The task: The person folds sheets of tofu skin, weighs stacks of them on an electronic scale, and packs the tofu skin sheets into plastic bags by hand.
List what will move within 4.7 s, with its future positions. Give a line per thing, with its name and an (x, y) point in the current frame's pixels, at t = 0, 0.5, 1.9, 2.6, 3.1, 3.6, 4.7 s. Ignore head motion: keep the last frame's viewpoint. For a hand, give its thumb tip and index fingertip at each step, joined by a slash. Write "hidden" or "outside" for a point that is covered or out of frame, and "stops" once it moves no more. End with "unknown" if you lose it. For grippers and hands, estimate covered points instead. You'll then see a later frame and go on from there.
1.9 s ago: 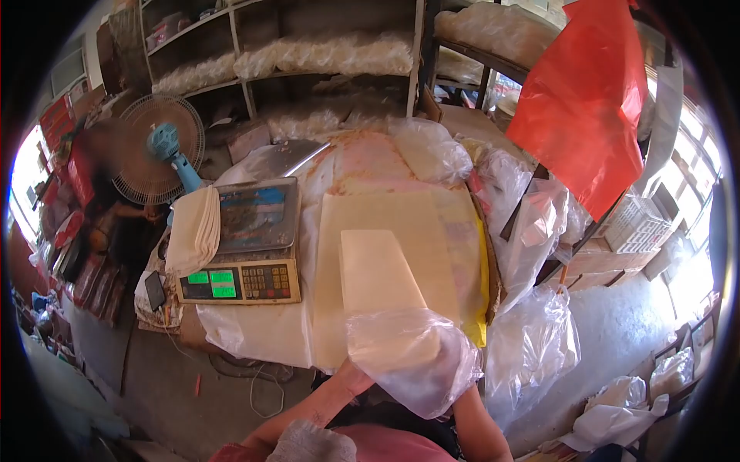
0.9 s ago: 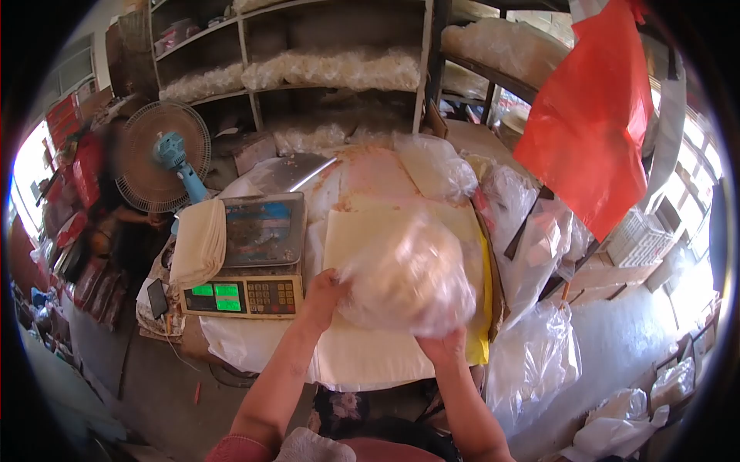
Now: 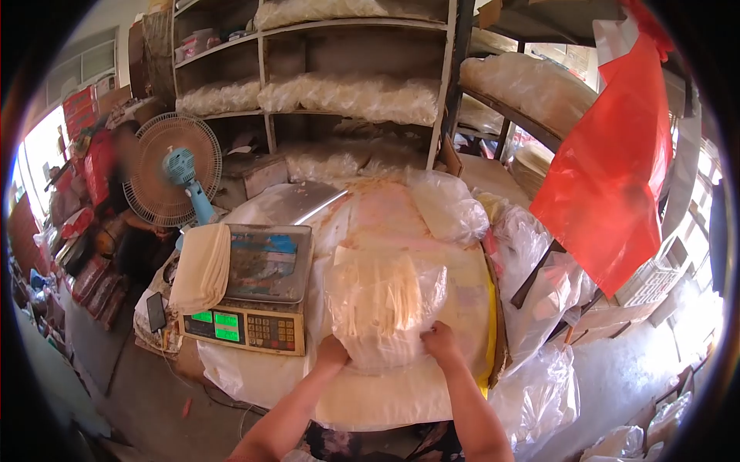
folded stack of tofu skin: (382, 298) (397, 355) (384, 315) stops
clear plastic bag: (385, 310) (402, 348) (389, 321) (387, 334) stops
left hand: (349, 345)/(346, 341) (366, 294)/(365, 284) (383, 411)/(392, 403) (376, 415)/(377, 416) (375, 412)/(370, 408) (382, 398)/(377, 394) unknown
right hand: (422, 331)/(421, 331) (422, 307)/(427, 287) (382, 396)/(386, 390) (396, 424)/(398, 422) (384, 409)/(385, 396) (390, 398)/(394, 390) unknown

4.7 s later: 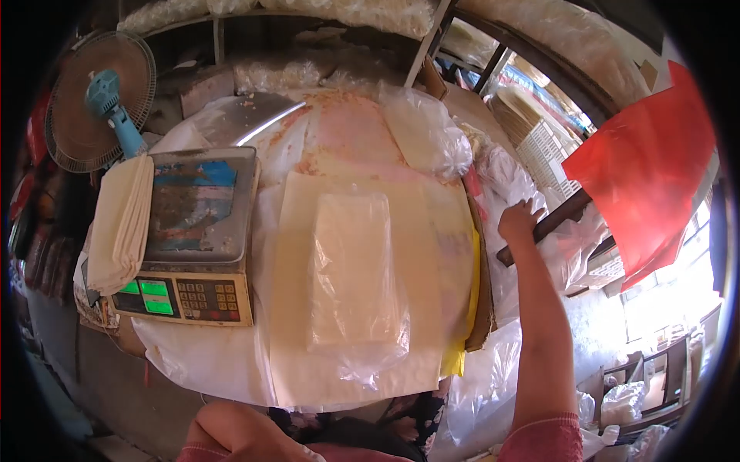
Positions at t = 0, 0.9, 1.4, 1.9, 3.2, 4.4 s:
clear plastic bag: hidden hidden hidden hidden (416, 433) (386, 413)

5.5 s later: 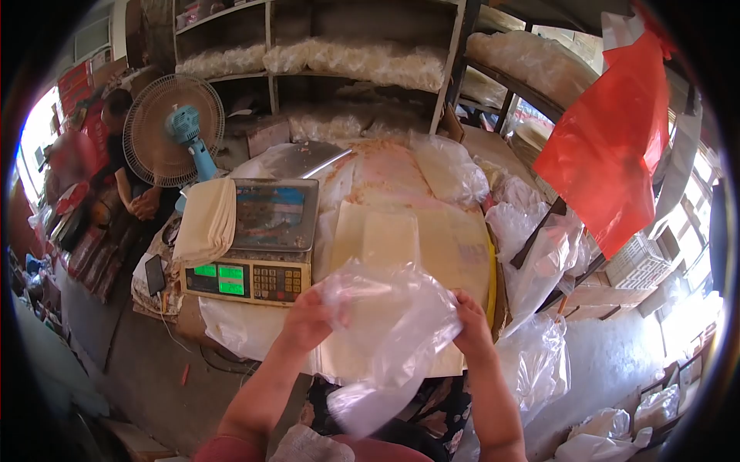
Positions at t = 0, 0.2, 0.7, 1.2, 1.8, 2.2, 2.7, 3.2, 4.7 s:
folded stack of tofu skin: (388, 260) (388, 260) (405, 251) (437, 291) (433, 230) (382, 268) stops
clear plastic bag: (390, 248) (390, 248) (409, 256) hidden hidden hidden hidden hidden hidden
clear plastic bag: (387, 335) (377, 331) (413, 235) (437, 294) (438, 221) (397, 293) (376, 296) (381, 288) (392, 288)
left hand: (335, 297)/(339, 296) (353, 318)/(356, 313) (375, 289)/(383, 280) (366, 297)/(365, 298) (468, 160)/(480, 148) (364, 335)/(370, 310) (382, 381)/(392, 373) (359, 377)/(367, 373) (346, 342)/(338, 334)
right hand: (447, 306)/(440, 305) (419, 318)/(419, 314) (456, 276)/(444, 268) (426, 285)/(423, 283) (476, 283)/(475, 271) (423, 373)/(425, 371) (410, 387)/(411, 382) (406, 393)/(398, 383) (414, 362)/(414, 354)

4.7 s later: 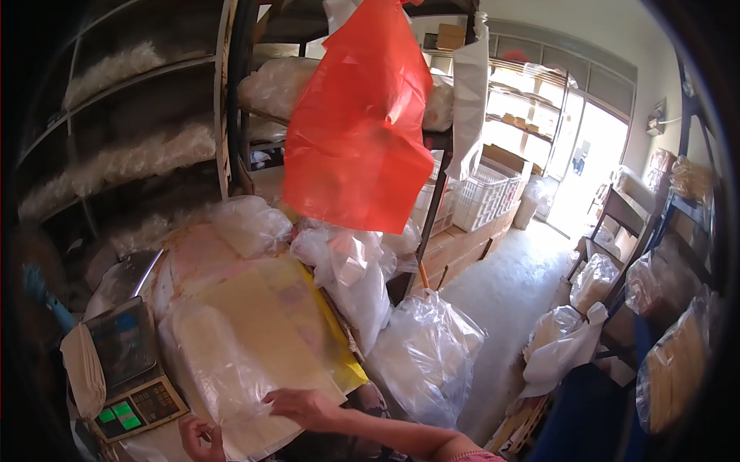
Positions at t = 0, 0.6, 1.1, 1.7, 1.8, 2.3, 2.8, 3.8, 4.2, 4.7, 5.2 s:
folded stack of tofu skin: (210, 356) (210, 356) (210, 356) (204, 368) (199, 376) (216, 222) (283, 68) (296, 67) (274, 91) hidden hidden
clear plastic bag: (217, 367) (214, 367) (212, 367) (204, 375) (198, 385) (211, 229) (275, 71) (294, 67) (272, 91) hidden hidden
flat tofu skin sheet: (275, 335) (275, 335) (275, 335) (275, 335) (275, 335) (275, 335) (275, 335) (275, 335) (275, 335) (275, 335) (232, 369)
left hand: (216, 427)/(207, 423) (253, 428)/(245, 424) (254, 427)/(247, 419) (231, 408)/(231, 397) (230, 417)/(219, 397) unknown
right hand: (277, 417)/(273, 411) (259, 425)/(255, 414) (264, 433)/(259, 424) (239, 377)/(240, 371) (233, 390)/(234, 374) unknown

